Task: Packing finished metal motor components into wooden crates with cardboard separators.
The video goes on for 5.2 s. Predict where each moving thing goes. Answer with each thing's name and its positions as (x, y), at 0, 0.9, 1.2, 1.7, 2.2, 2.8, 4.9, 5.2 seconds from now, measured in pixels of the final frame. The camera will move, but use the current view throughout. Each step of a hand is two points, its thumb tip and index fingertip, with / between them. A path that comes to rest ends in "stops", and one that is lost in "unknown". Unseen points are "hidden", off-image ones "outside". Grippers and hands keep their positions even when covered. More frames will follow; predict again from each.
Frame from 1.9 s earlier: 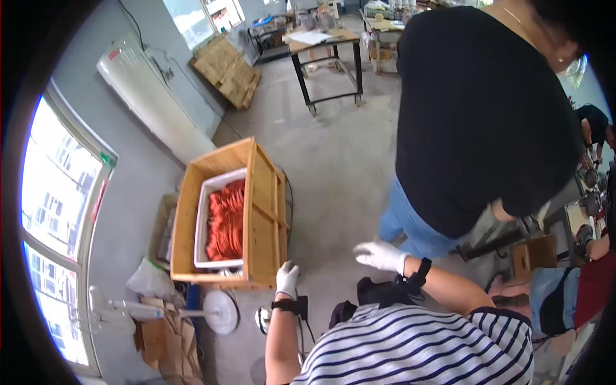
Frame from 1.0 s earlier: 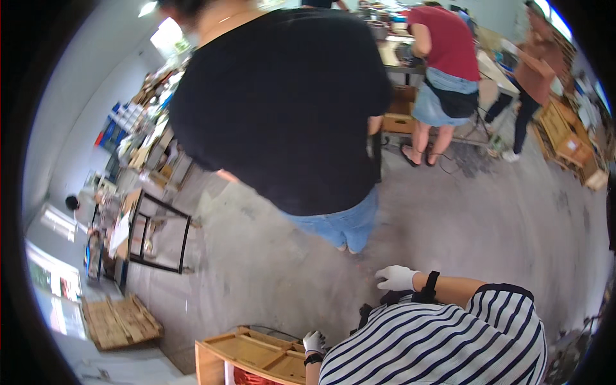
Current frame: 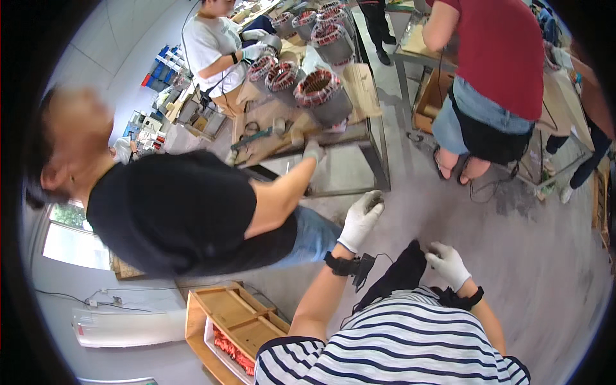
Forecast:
grey motor stator with copper windings: (322, 98) (322, 98) (322, 98) (322, 98) (325, 97) (306, 102) (358, 115) (359, 118)
left hand: (379, 205)/(379, 194) (359, 160)/(351, 154) (343, 139)/(336, 133) (324, 102)/(315, 93) (351, 91)/(341, 93) (305, 95)/(301, 101) (344, 129)/(352, 135) (350, 134)/(354, 137)
right hand: (429, 255)/(428, 247) (417, 172)/(415, 173) (399, 162)/(399, 164) (381, 126)/(380, 131) (360, 95)/(355, 99) (340, 97)/(333, 105) (386, 112)/(383, 118) (388, 113)/(384, 119)

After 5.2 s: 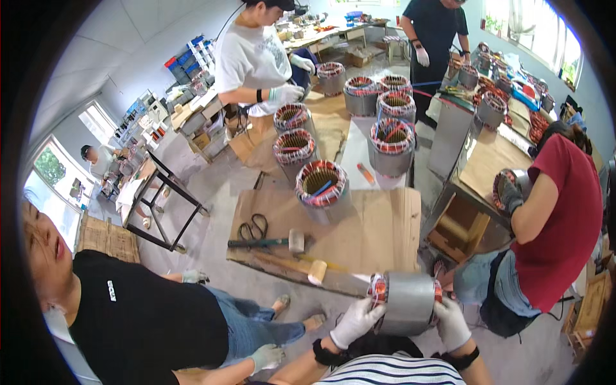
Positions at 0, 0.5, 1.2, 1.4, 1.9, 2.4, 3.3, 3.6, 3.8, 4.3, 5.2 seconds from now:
grey motor stator with copper windings: (405, 303) (454, 365) outside hidden hidden hidden hidden hidden hidden hidden hidden
left hand: (385, 305)/(386, 301) (440, 359)/(439, 355) outside unknown
right hand: (435, 300)/(426, 299) (471, 363)/(462, 362) outside unknown

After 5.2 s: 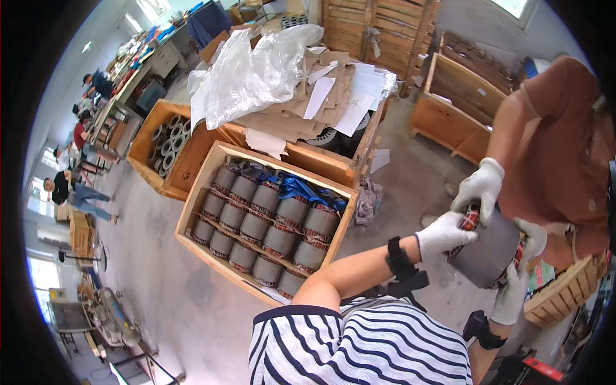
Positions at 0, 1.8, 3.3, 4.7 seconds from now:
wide brown cardboard sheet: hidden hidden (383, 116) (382, 94)
left hand: (478, 237)/(475, 234) (299, 113)/(299, 116) (383, 138)/(379, 136) (323, 102)/(326, 98)
right hand: (514, 262)/(516, 247) (329, 99)/(332, 105) (466, 132)/(472, 120) (417, 98)/(414, 98)

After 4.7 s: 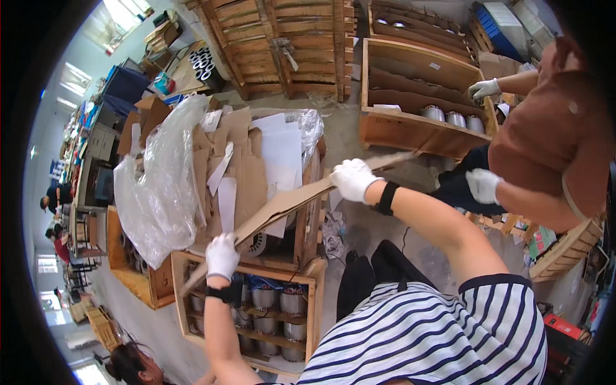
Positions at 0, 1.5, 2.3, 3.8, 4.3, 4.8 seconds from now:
wide brown cardboard sheet: (294, 200) (394, 70) (305, 107) (385, 76) (428, 112) (446, 120)
long creased brown cardboard sheet: hidden hidden (237, 143) (289, 98) (373, 67) (389, 69)
left hand: (232, 244)/(233, 235) (385, 54)/(382, 48) (245, 171)/(240, 171) (336, 74)/(336, 67) (421, 84)/(422, 85) (422, 83)/(420, 81)
right hand: (343, 182)/(339, 181) (436, 69)/(426, 69) (335, 80)/(331, 88) (405, 53)/(398, 56) (424, 99)/(418, 100) (438, 99)/(435, 100)

